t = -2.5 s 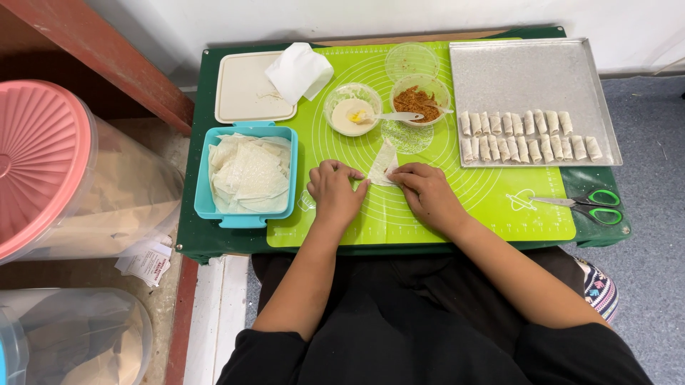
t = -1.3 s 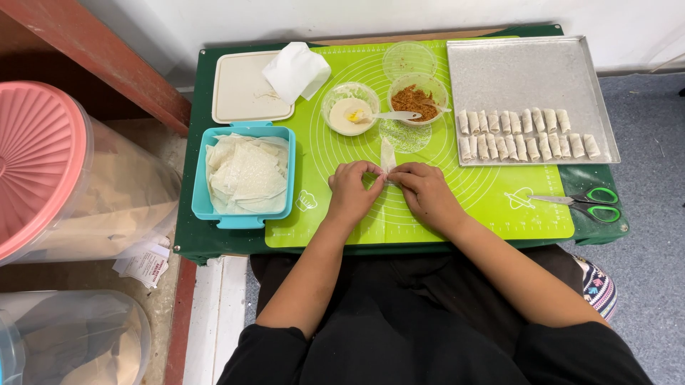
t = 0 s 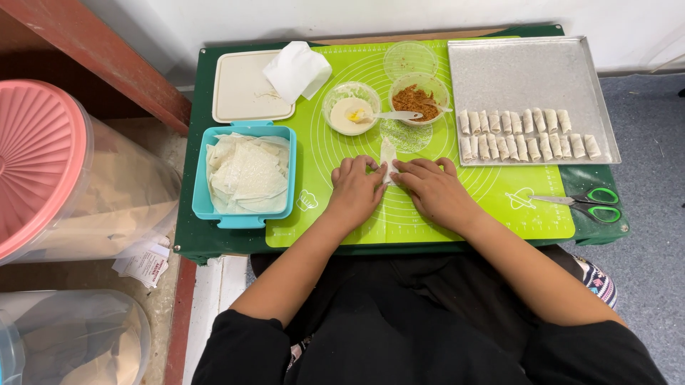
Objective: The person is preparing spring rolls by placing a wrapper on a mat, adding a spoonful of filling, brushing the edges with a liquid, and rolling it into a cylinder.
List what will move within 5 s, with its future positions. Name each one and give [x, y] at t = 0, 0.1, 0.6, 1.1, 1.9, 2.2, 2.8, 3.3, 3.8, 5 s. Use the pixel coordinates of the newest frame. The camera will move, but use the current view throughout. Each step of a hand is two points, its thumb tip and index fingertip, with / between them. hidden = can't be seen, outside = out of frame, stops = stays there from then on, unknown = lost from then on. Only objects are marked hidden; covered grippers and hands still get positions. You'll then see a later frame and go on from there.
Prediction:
right hand: [409, 188]/[398, 185] [408, 187]/[399, 183] [409, 185]/[399, 181] [411, 187]/[400, 180] [394, 189]/[397, 183] [395, 184]/[397, 180] [398, 178]/[397, 177] [400, 176]/[399, 171] [397, 177]/[396, 177] [393, 176]/[395, 174]

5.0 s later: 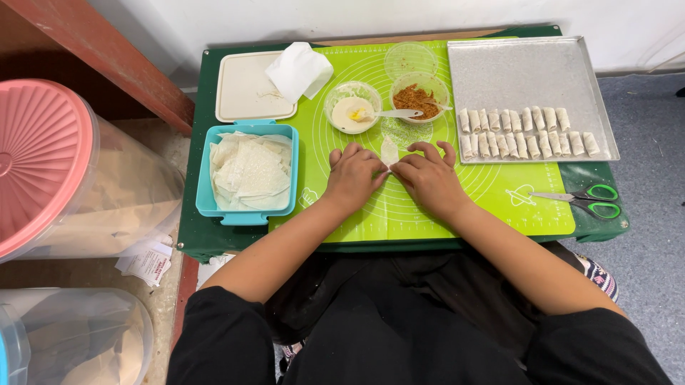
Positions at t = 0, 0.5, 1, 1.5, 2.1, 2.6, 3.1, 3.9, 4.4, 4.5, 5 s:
right hand: [395, 173]/[396, 170] [396, 165]/[400, 164] [399, 163]/[405, 163] [397, 168]/[400, 165] [399, 169]/[400, 166] [399, 165]/[402, 162] stops

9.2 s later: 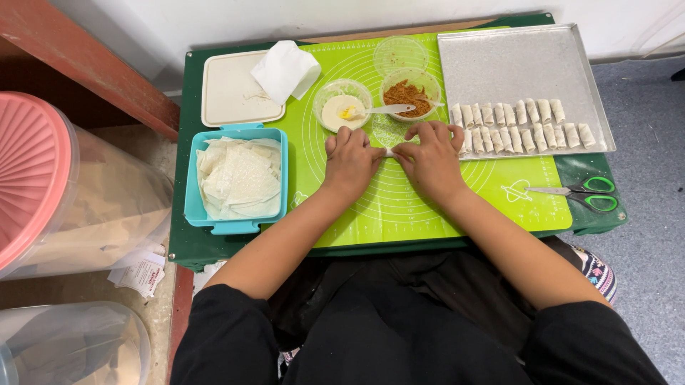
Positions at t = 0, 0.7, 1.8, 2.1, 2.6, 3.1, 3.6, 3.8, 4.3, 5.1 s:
white spring roll: [389, 153] [390, 149] [391, 145] [391, 145] [392, 157] [405, 148] [421, 125] [425, 120] [427, 113] [561, 82]
left hand: [380, 157]/[384, 158] [379, 151]/[384, 151] [376, 149]/[380, 149] [376, 150]/[381, 149] [380, 163]/[381, 157] [393, 150]/[390, 145] [405, 134]/[401, 132] [410, 129]/[409, 132] [409, 124]/[406, 134] [414, 146]/[407, 144]
right hand: [396, 155]/[399, 153] [396, 147]/[399, 148] [397, 145]/[398, 144] [397, 145]/[401, 143] [401, 153]/[404, 151] [418, 146]/[418, 146] [432, 132]/[430, 127] [435, 126]/[432, 122] [431, 126]/[435, 108] [551, 85]/[553, 85]

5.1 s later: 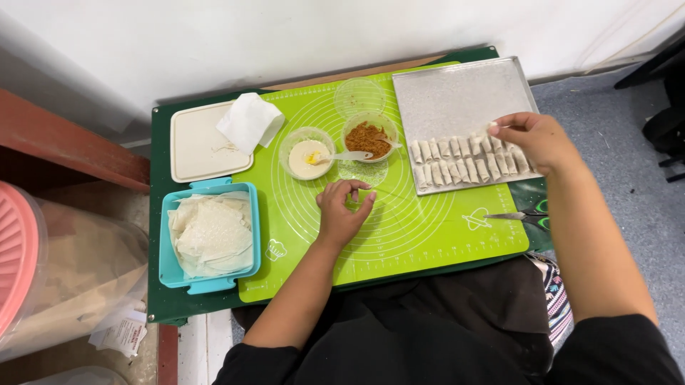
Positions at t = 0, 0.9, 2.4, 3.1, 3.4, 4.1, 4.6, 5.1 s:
white spring roll: [496, 132] [520, 139] [514, 139] stops
white paper tissue: [249, 122] [249, 122] [249, 122] [271, 160] [375, 205] [361, 179] [331, 184] [333, 226]
left hand: [372, 196]/[367, 192] [366, 193]/[363, 192] [243, 219]/[249, 214] [252, 228]/[260, 220] [282, 222]/[286, 216] [296, 223]/[298, 220] stops
right hand: [490, 131]/[493, 129] [514, 131]/[531, 132] [277, 168]/[275, 160] [284, 157]/[296, 139] [395, 201]/[384, 193] [366, 191]/[364, 179] [336, 194]/[326, 189] [345, 220]/[334, 234]

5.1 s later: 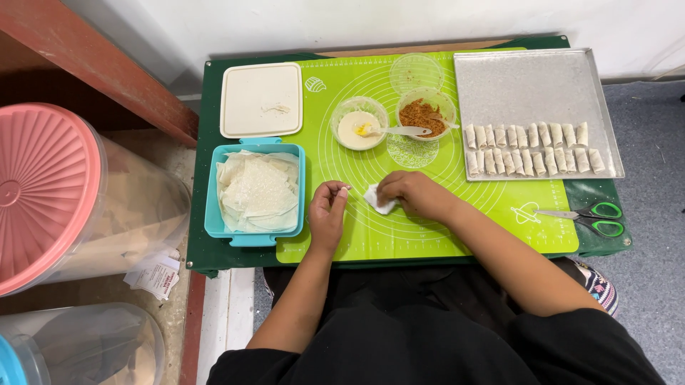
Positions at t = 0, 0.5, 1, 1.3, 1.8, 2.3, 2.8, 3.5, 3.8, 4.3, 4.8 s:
white paper tissue: [380, 198] [428, 162] [375, 204] [399, 182] [368, 180] [311, 90] stops
thin white pastry wrapper: hidden hidden hidden hidden hidden hidden hidden [252, 190] [254, 188] [252, 183] [295, 172]
left hand: [343, 188]/[346, 187] [342, 181]/[350, 179] [332, 182]/[340, 177] [372, 198]/[376, 174] [358, 178]/[354, 170] [272, 162]/[256, 145] [190, 186]/[180, 175] [243, 200]/[229, 192] [239, 197]/[231, 194] [239, 198]/[223, 172] [291, 185]/[281, 157]
right hand: [394, 193]/[380, 206] [438, 167]/[426, 161] [384, 199]/[368, 207] [405, 187]/[398, 167] [387, 175]/[370, 177] [310, 89]/[311, 78] [313, 77]/[320, 59] [263, 191]/[274, 182] [266, 186]/[271, 179] [262, 176]/[261, 175] [309, 157]/[309, 147]

